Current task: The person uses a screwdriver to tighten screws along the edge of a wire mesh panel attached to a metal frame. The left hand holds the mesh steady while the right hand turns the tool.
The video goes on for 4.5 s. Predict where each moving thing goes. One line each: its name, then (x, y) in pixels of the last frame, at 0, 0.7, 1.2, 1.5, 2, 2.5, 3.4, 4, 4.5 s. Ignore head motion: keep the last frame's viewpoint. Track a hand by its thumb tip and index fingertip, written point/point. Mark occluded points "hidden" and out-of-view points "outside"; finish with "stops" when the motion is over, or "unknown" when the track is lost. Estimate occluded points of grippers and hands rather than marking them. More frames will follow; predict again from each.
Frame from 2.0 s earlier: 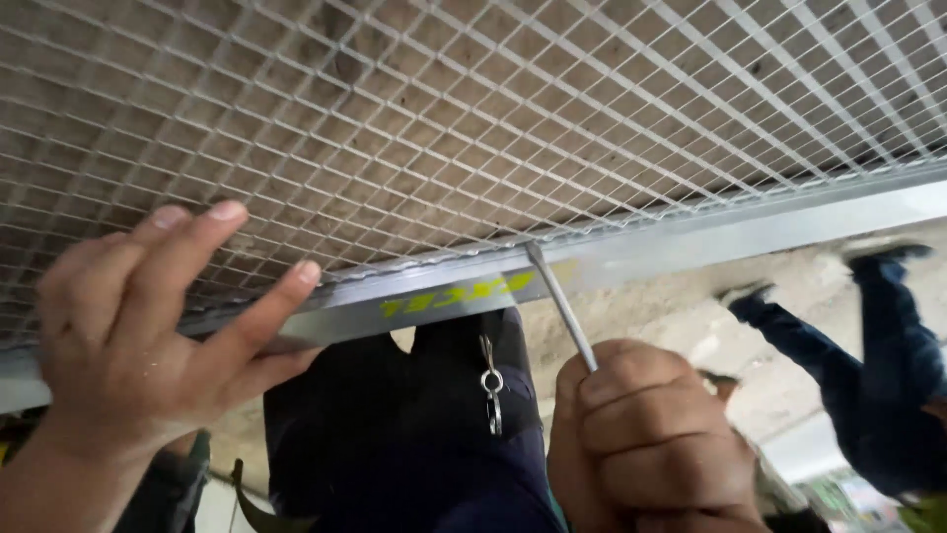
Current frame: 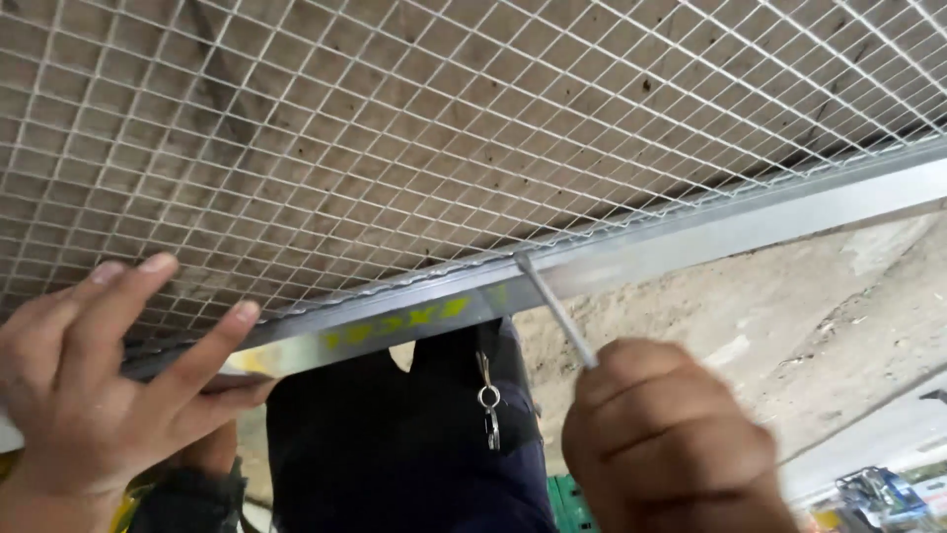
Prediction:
flathead screwdriver with black handle: (580, 345) (649, 346) (691, 343) (702, 337) (768, 335) (759, 321) (846, 288) outside (931, 275)
left hand: (277, 394)/(248, 305) (276, 415)/(248, 306) (281, 402)/(244, 309) (284, 393)/(257, 310) (280, 390)/(241, 306) (264, 393)/(230, 310) (246, 408)/(222, 312) (288, 379)/(218, 301) (687, 274)/(693, 177)
right hand: (581, 457)/(655, 510) (680, 437)/(768, 476) (678, 433)/(849, 484) (720, 428)/(800, 476) (781, 384)/(920, 495) (798, 447)/(855, 487) (892, 388)/outside outside (918, 337)/outside

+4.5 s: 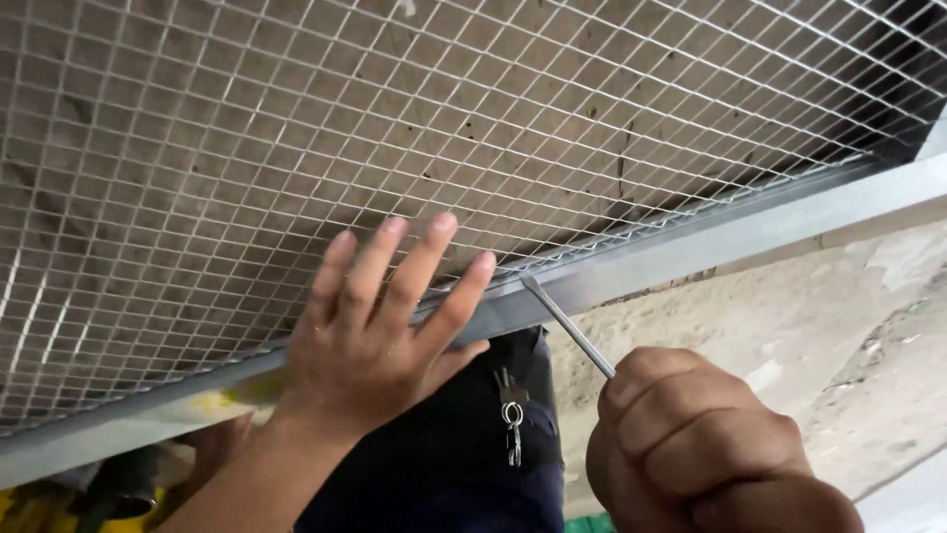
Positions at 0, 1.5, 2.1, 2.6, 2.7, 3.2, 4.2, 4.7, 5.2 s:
flathead screwdriver with black handle: (599, 361) (587, 381) (531, 363) (580, 372) (556, 382) (478, 375) (702, 444) (736, 369) (733, 330)
left hand: (499, 343)/(485, 260) (456, 315)/(440, 271) (439, 302)/(445, 276) (461, 330)/(438, 276) (446, 311)/(442, 276) (432, 285)/(435, 277) (429, 415)/(366, 319) (598, 312)/(575, 215) (614, 312)/(580, 212)
right hand: (596, 416)/(714, 511) (575, 446)/(628, 495) (514, 403)/(582, 490) (589, 436)/(659, 462) (560, 421)/(602, 456) (466, 410)/(555, 502) outside (737, 396)/(794, 436) (693, 359)/(854, 457)

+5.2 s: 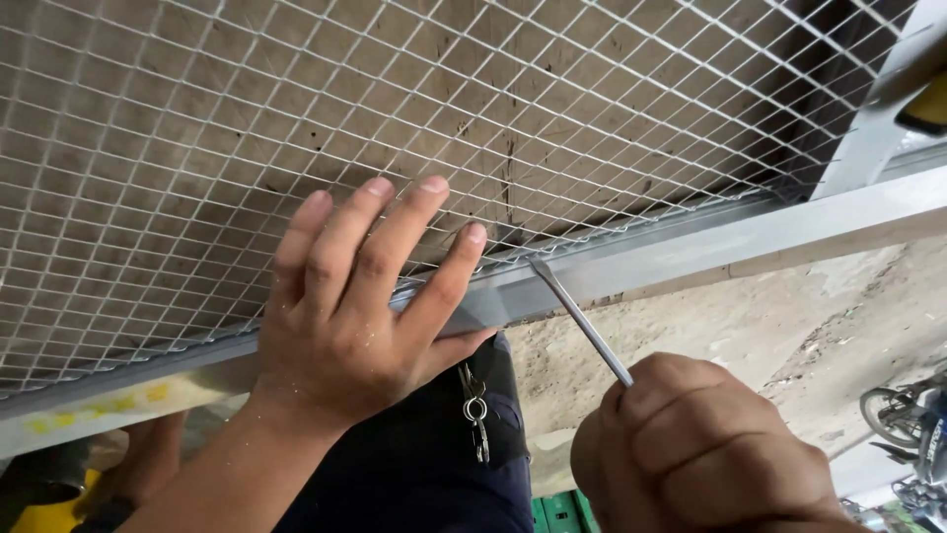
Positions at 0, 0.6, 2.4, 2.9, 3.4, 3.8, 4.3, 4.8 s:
flathead screwdriver with black handle: (618, 369) (613, 363) hidden hidden hidden (785, 367) (795, 423) (768, 420)
left hand: (499, 343)/(476, 229) (509, 326)/(473, 232) unknown
right hand: (582, 394)/(711, 523) (699, 475)/(711, 527) unknown

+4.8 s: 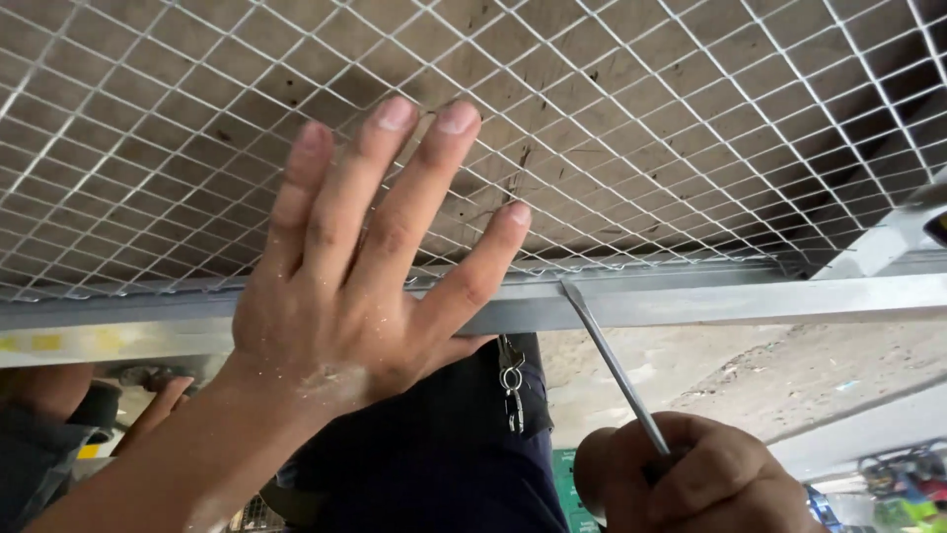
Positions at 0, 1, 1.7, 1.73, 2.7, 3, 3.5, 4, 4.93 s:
flathead screwdriver with black handle: (651, 428) (669, 441) (601, 423) (599, 423) (686, 426) (717, 440) (672, 413) (741, 437) (711, 430)
left hand: (506, 248)/(523, 197) (499, 272)/(522, 226) (512, 238)/(516, 212) (509, 240)/(517, 215) (531, 315)/(537, 216) (537, 379)/(529, 210) (549, 394)/(539, 204) (553, 379)/(531, 211) (543, 370)/(524, 209)
right hand: (655, 457)/(676, 504) (617, 495)/outside (617, 490)/outside (602, 491)/outside (714, 506)/outside (717, 529)/outside (689, 507)/outside (745, 480)/outside (700, 474)/outside

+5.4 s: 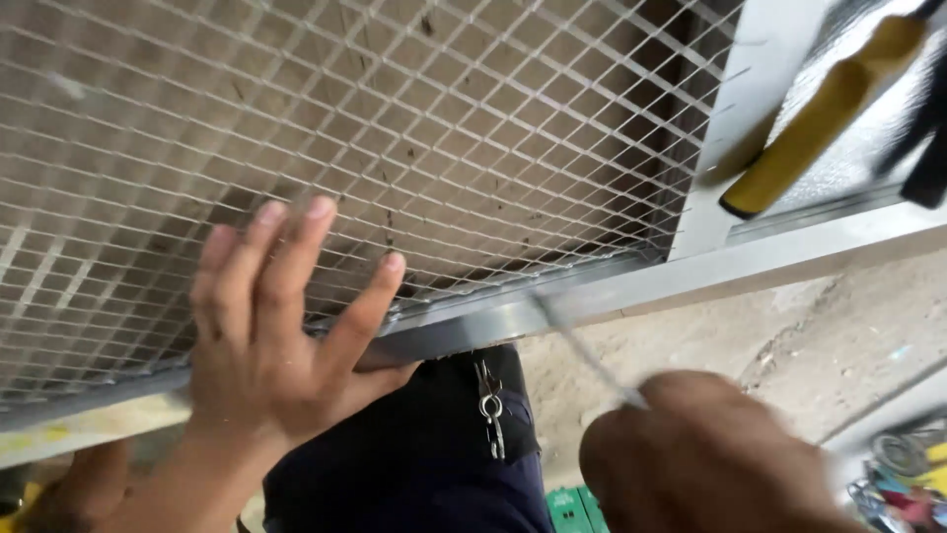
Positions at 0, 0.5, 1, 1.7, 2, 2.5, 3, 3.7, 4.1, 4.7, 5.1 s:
flathead screwdriver with black handle: (629, 394) (709, 389) (662, 389) (656, 385) (642, 386) (677, 373) (679, 382) (763, 422) (622, 392) (572, 361) (587, 359)
left hand: (439, 378)/(393, 245) (567, 339)/(553, 212) (571, 331)/(545, 205) (515, 211)/(538, 186) (522, 215)/(540, 187) (516, 221)/(549, 195) (519, 245)/(536, 183) (473, 273)/(535, 206) (505, 204)/(538, 186) (476, 232)/(530, 203) (512, 206)/(531, 197)
right hand: (646, 522)/outside (731, 459)/(785, 487) (664, 432)/(746, 446) (666, 405)/(728, 429) (619, 410)/(659, 463) (701, 410)/(745, 469) (685, 423)/(733, 451) (762, 488)/outside (610, 416)/(674, 483) (576, 461)/outside (592, 431)/(694, 530)

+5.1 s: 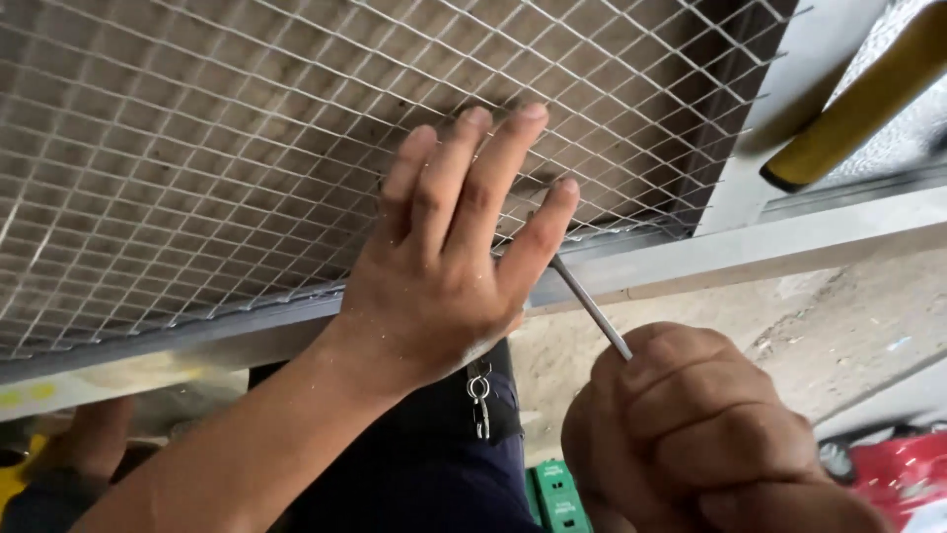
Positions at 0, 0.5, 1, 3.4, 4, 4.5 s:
flathead screwdriver with black handle: (618, 343) (731, 384) (619, 391) (512, 397) (486, 416) (449, 417)
left hand: (549, 196)/(569, 188) (527, 214)/(581, 198) (488, 361)/(463, 199) (446, 237)/(433, 249) (303, 336)/(291, 233) (243, 436)/(191, 237)
right hand: (621, 410)/(716, 499) outside (618, 448)/(661, 471) (511, 441)/(578, 522) (479, 454)/outside (435, 432)/(462, 526)

